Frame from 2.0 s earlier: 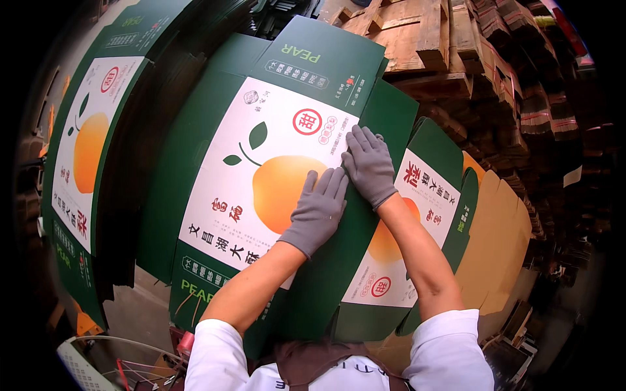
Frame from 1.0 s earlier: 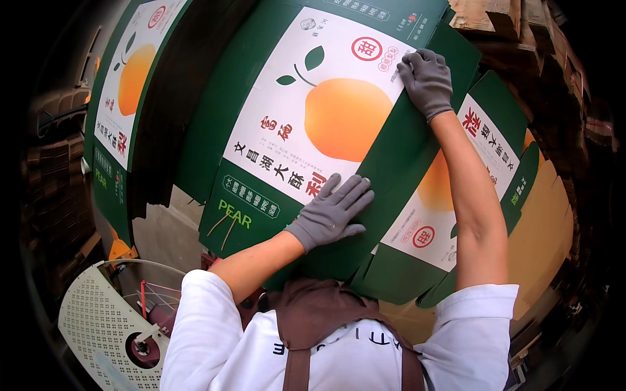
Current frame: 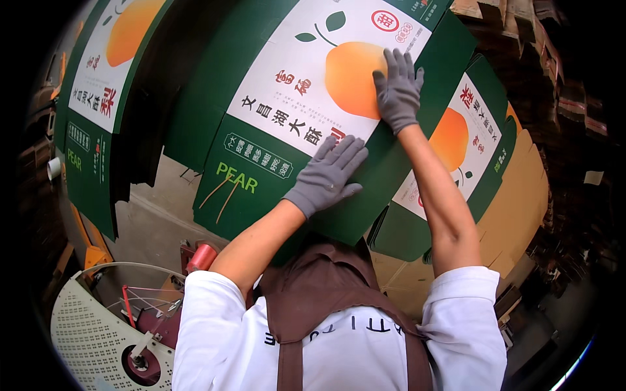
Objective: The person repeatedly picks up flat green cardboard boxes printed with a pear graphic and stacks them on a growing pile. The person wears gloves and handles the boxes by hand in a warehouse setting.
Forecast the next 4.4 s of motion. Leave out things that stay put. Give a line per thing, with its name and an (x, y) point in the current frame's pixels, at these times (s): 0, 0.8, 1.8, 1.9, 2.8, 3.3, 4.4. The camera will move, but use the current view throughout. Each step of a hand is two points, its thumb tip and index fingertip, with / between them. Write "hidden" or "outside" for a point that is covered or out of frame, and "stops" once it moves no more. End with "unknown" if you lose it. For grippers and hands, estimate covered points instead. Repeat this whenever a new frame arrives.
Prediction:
joined green pear-print carton: (381, 112) (385, 97) (391, 120) (391, 117) (379, 124) (388, 134) (415, 212)
left hand: (355, 187)/(359, 150) (121, 150)/(109, 131) (207, 210)/(197, 205) (206, 207)/(191, 201) (214, 168)/(211, 163) (208, 177)/(221, 166) (181, 245)/(194, 220)
right hand: (375, 70)/(389, 49) (367, 105)/(380, 83) (353, 239)/(373, 217) (353, 236)/(374, 215) (389, 207)/(383, 202) (405, 217)/(398, 213) (431, 271)/(442, 261)

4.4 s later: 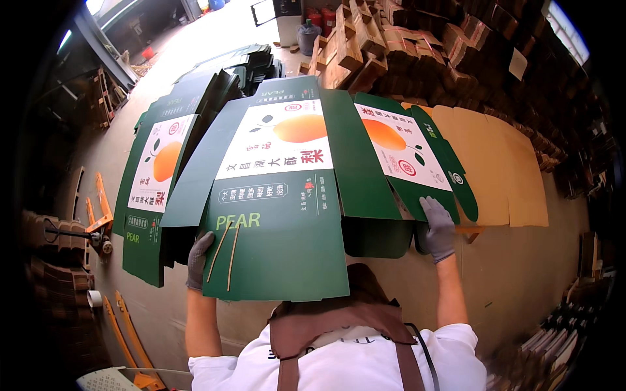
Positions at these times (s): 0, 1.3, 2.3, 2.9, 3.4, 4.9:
joined green pear-print carton: (328, 152) (334, 118) (328, 138) (325, 142) (327, 141) (330, 154)
green carton sheet with PEAR lettering: (158, 161) (158, 161) (158, 161) (158, 161) (158, 161) (171, 169)
left hand: (210, 235)/(219, 221) (268, 240)/(276, 223) (272, 251)/(280, 234) (272, 252)/(282, 237) (241, 234)/(247, 224) (141, 258)/(132, 258)
right hand: (429, 217)/(424, 199) (424, 177)/(425, 161) (411, 204)/(408, 183) (412, 206)/(409, 186) (415, 199)/(401, 183) (184, 223)/(173, 205)

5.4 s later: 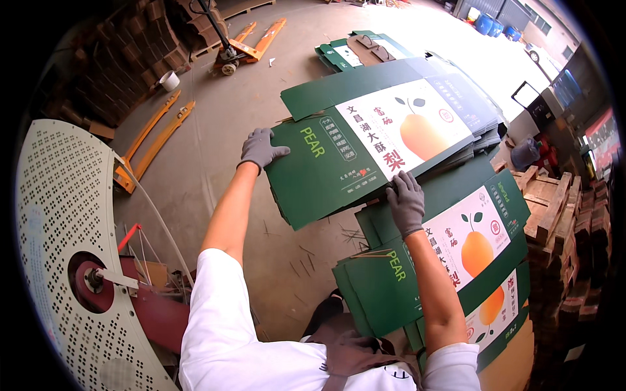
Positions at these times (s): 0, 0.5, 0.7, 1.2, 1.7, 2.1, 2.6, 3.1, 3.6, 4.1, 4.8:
green carton sheet with PEAR lettering: (403, 132) (415, 141) (444, 184) (463, 238) (483, 251) stops
green pear-print sheet with brown back: (514, 364) (514, 364) (514, 364) (514, 364) (514, 364) outside outside hidden (541, 331) (540, 301) (495, 299)
left hand: (286, 151)/(269, 137) (291, 210)/(279, 208) (301, 240)/(297, 241) (353, 257)/(348, 257) (420, 308)/(427, 296) (445, 368)/(458, 361) (446, 368)/(458, 360) (500, 329)/(490, 338) (444, 344)/(441, 343) (443, 347)/(435, 344) (444, 323)/(452, 311)
right hand: (391, 190)/(398, 177) (442, 175)/(437, 179) (463, 234)/(456, 234) (467, 280)/(463, 283) (469, 368)/(465, 367) outside outside (521, 386)/(527, 382) (497, 312)/(497, 310) (526, 263)/(523, 270) (535, 262)/(535, 255)

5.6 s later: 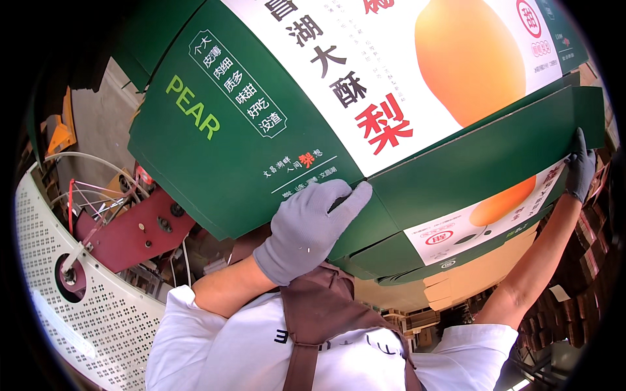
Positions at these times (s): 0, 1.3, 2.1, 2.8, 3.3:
green carton sheet with PEAR lettering: (411, 54) (440, 28) stops
green pear-print sheet with brown back: (479, 200) (498, 181) stops
right hand: (578, 132)/(577, 129) (569, 123)/(573, 129) stops

